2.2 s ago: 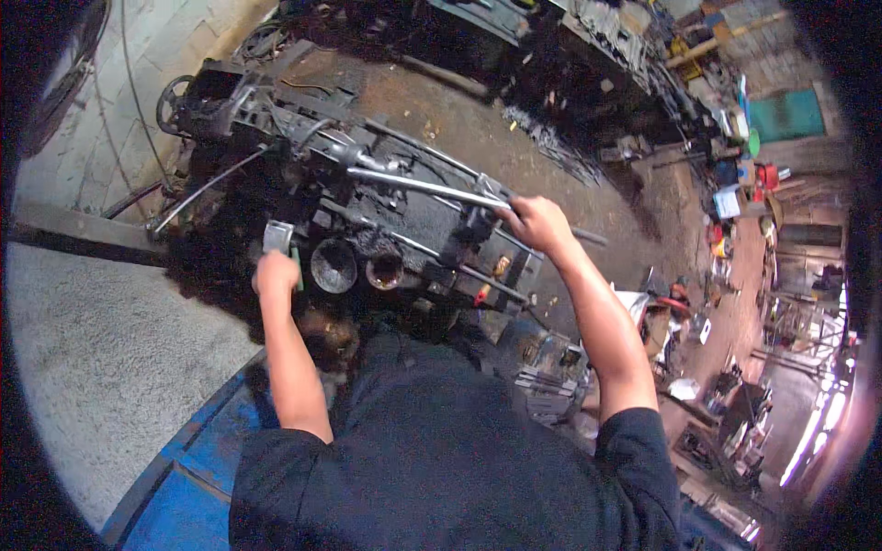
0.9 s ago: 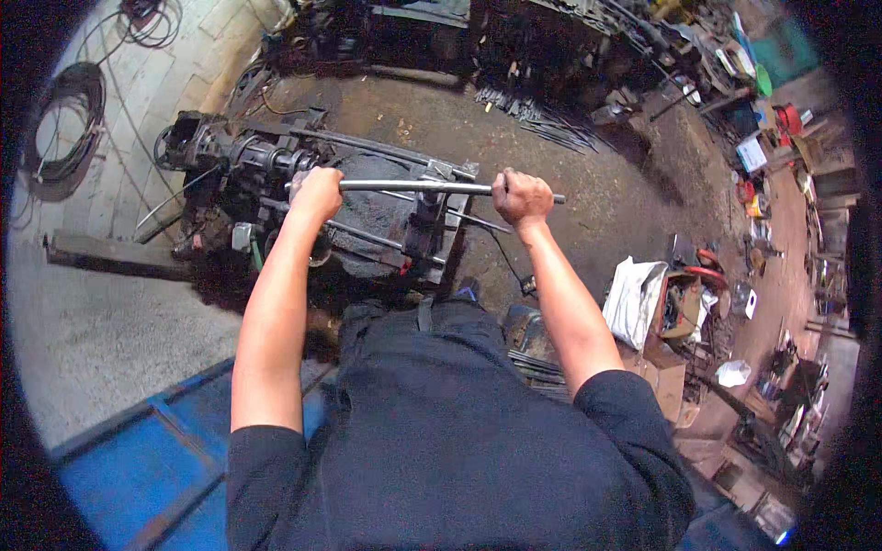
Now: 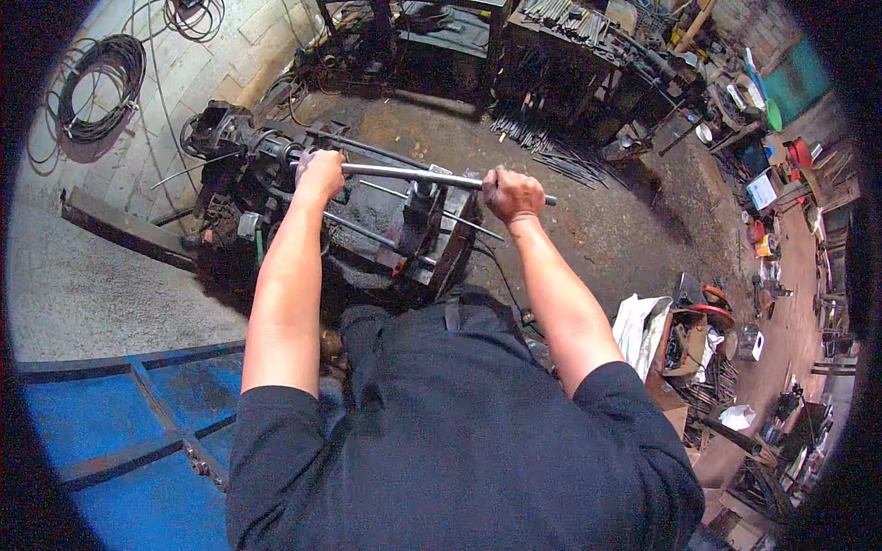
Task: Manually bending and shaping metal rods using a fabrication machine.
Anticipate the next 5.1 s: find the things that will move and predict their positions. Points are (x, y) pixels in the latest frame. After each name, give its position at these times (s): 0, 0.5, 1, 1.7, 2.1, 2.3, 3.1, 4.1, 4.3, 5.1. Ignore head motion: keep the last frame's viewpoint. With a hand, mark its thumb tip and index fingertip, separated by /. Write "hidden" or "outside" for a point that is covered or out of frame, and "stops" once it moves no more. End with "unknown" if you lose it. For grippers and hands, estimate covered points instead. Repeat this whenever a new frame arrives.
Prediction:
long shiny steel handle bar: (429, 175) (425, 173) (420, 183) (410, 197) (414, 173) (419, 184) (417, 173) stops
thin metal rod with machined end: (441, 212) (441, 212) (441, 212) (458, 225) (474, 244) (489, 260) (451, 300) (57, 259) (69, 236) (52, 238)
left hand: (334, 174)/(340, 171) (334, 176)/(341, 168) (392, 273)/(375, 267) (383, 98)/(373, 114) (308, 189)/(268, 161) (346, 217)/(314, 178) (440, 316)/(458, 304) (148, 211)/(159, 189) (121, 279)/(141, 214) (104, 274)/(113, 223)
right hand: (490, 175)/(500, 182) (493, 167)/(502, 175) (447, 119)/(449, 103) (489, 257)/(492, 259) (497, 273)/(498, 277) (511, 284)/(508, 295) (550, 369)/(542, 378) (175, 171)/(181, 168) (193, 144)/(195, 148) (183, 131)/(185, 135)

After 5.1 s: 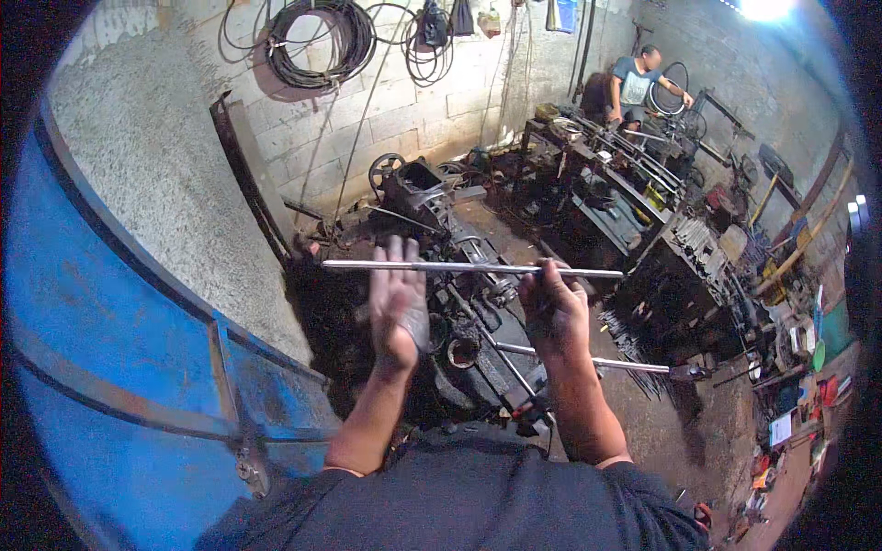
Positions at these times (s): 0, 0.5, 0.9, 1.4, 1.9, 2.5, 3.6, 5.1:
thin metal rod with machined end: (477, 267) (482, 284) (493, 295) (504, 301) (538, 320) (586, 531) outside outside
left hand: (382, 295)/(384, 237) (465, 289)/(464, 271) (462, 295)/(461, 281) (445, 296)/(446, 279) (525, 318)/(526, 302) (579, 534)/(587, 534) outside (523, 550)/outside
right hand: (553, 263)/(546, 262) (550, 281)/(545, 279) (541, 304)/(538, 291) (532, 313)/(530, 295) (555, 366)/(567, 355) (561, 535)/(567, 537) outside outside

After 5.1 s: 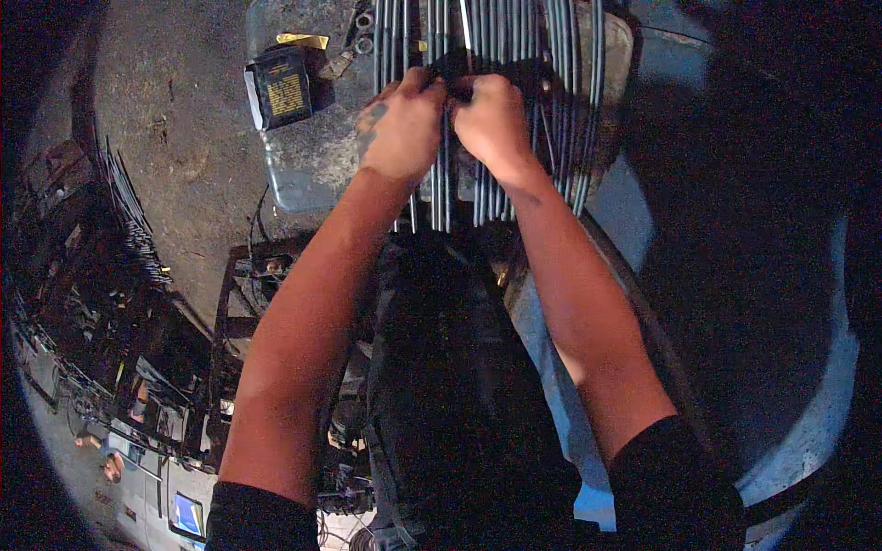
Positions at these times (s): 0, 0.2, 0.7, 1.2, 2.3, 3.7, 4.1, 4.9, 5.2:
thin metal rod with machined end: (466, 80) (462, 78) (463, 81) (461, 94) hidden outside outside outside outside
left hand: (437, 107)/(440, 91) (434, 105)/(438, 91) (430, 107)/(440, 82) (435, 132)/(424, 129) outside outside outside outside outside

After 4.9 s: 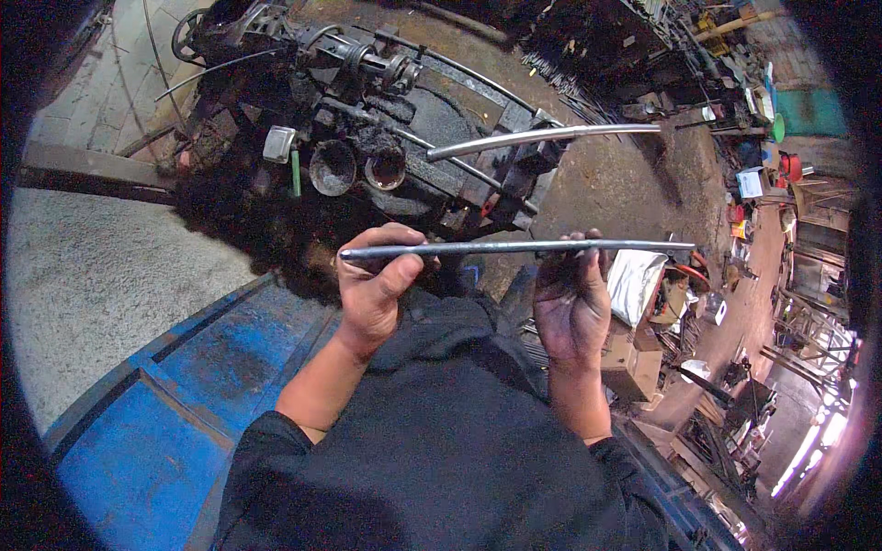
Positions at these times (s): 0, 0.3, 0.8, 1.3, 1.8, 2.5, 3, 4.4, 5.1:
thin metal rod with machined end: (518, 247) (518, 254) (521, 260) (523, 258) (522, 262) (648, 356) (702, 376) (622, 327) (565, 343)
left hand: (415, 264)/(415, 240) (415, 269)/(412, 244) (419, 274)/(416, 249) (418, 274)/(413, 249) (416, 273)/(413, 245) (606, 321)/(607, 299) (699, 343)/(697, 329) (622, 299)/(614, 298) (570, 322)/(567, 323)
right hand: (595, 261)/(595, 232) (596, 267)/(596, 240) (602, 275)/(599, 252) (600, 277)/(604, 253) (598, 280)/(604, 254) (664, 391)/(676, 374) (700, 402)/(706, 392) (624, 360)/(621, 354) (554, 351)/(551, 352)

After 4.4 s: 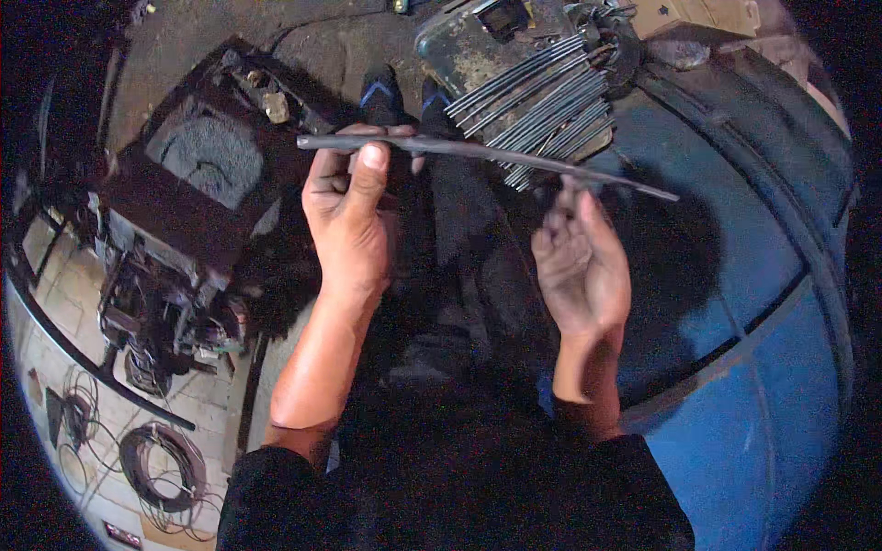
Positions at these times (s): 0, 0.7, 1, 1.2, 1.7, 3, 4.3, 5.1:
thin metal rod with machined end: (493, 154) (509, 150) (523, 147) (542, 125) (540, 109) (508, 110) stops
left hand: (377, 144)/(384, 134) (474, 121)/(475, 123) (475, 124)/(475, 124) (489, 119)/(488, 118) (489, 130)/(486, 130) (455, 138)/(448, 134) (462, 149)/(458, 151) (468, 147)/(466, 152)
right hand: (598, 207)/(582, 183) (501, 185)/(503, 182) (530, 153)/(523, 150) (552, 126)/(550, 122) (549, 104)/(549, 101) (528, 96)/(527, 104) (527, 102)/(528, 102) (529, 102)/(539, 99)

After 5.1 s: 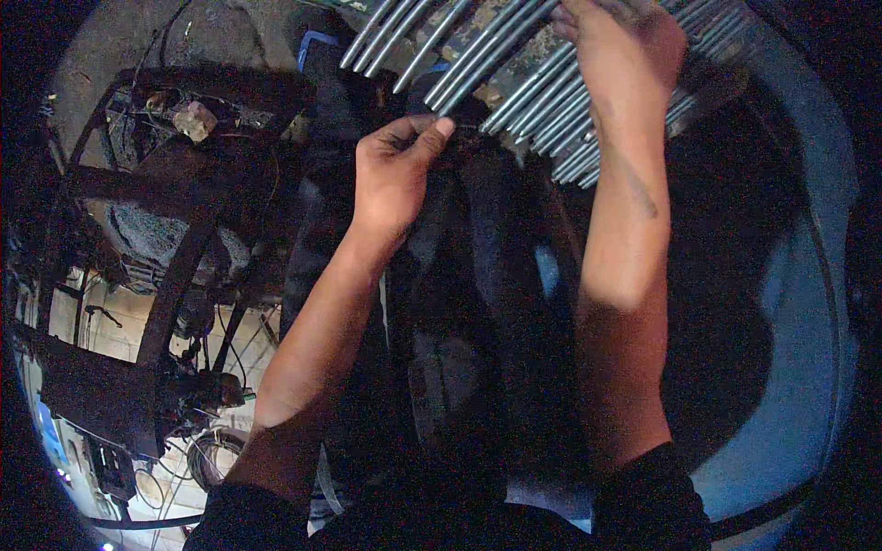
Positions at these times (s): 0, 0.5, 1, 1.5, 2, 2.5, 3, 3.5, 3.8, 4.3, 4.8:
thin metal rod with machined end: (521, 34) (523, 34) (536, 51) (557, 56) (592, 40) (538, 36) (532, 34) (527, 38) (523, 40) (528, 42) (529, 55)
left hand: (449, 124)/(450, 132) (446, 125)/(449, 132) (449, 145)/(453, 154) (414, 174)/(419, 184) (340, 135)/(344, 120) (409, 136)/(413, 133) (385, 128)/(389, 129) (401, 125)/(404, 126) (403, 127)/(406, 127) (408, 144)/(412, 144) (466, 241)/(476, 228)
right hand: outside outside outside/(595, 1) (610, 37)/(609, 25) (653, 124)/(647, 81) (628, 16)/outside (636, 7)/outside outside outside outside (567, 155)/(540, 114)

